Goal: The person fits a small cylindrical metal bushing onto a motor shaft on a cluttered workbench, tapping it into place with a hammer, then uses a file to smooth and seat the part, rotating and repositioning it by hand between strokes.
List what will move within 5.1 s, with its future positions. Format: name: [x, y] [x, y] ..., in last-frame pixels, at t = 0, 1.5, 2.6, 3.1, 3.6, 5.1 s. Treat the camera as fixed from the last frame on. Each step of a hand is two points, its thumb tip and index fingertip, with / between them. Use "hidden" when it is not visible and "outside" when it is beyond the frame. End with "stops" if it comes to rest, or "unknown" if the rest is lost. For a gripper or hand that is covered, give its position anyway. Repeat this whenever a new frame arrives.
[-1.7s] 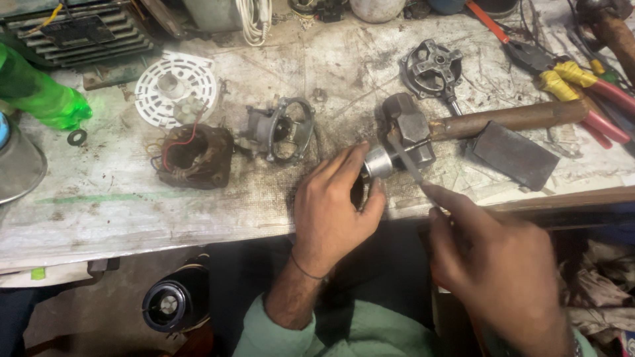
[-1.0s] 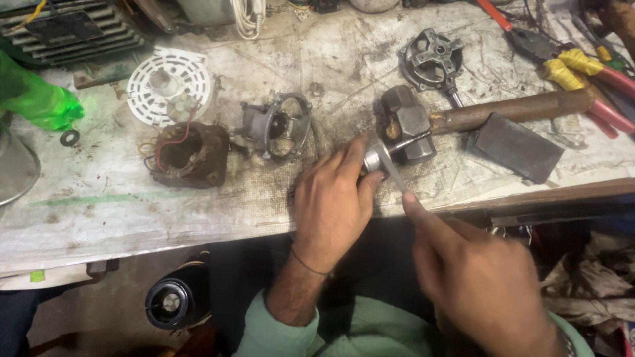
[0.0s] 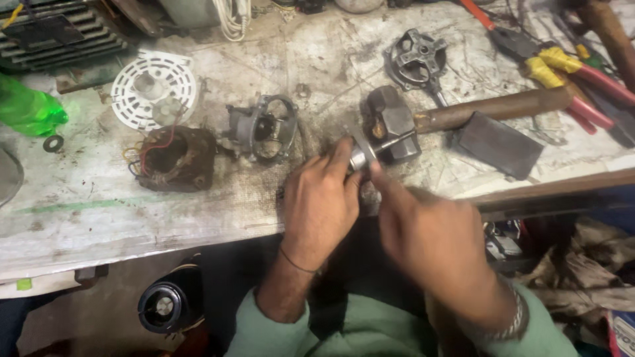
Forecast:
flat metal file: [368, 154] [398, 167] [408, 173] [385, 174] [383, 182] [364, 155]
right hand: [392, 212]/[382, 169] [430, 229]/[423, 183] [427, 222]/[428, 176] [411, 199]/[395, 181] [412, 204]/[409, 205] [378, 199]/[372, 169]

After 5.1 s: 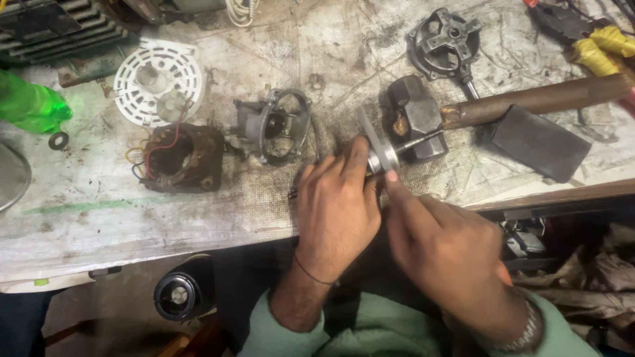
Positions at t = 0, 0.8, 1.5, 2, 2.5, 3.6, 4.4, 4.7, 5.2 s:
flat metal file: [381, 155] [374, 147] [381, 153] [405, 157] [388, 143] [380, 156] [375, 154] [379, 157] [379, 159]
left hand: [372, 181]/[359, 138] [370, 178]/[358, 137] [371, 175]/[360, 133] [384, 179]/[362, 128] [364, 168]/[359, 133] [371, 163]/[361, 143] [364, 162]/[356, 136] [371, 172]/[362, 143] [372, 169]/[363, 142]
right hand: [395, 203]/[390, 172] [392, 195]/[388, 172] [395, 194]/[390, 167] [420, 212]/[419, 181] [401, 190]/[398, 169] [397, 196]/[389, 172] [387, 197]/[385, 179] [394, 197]/[389, 181] [392, 194]/[387, 176]

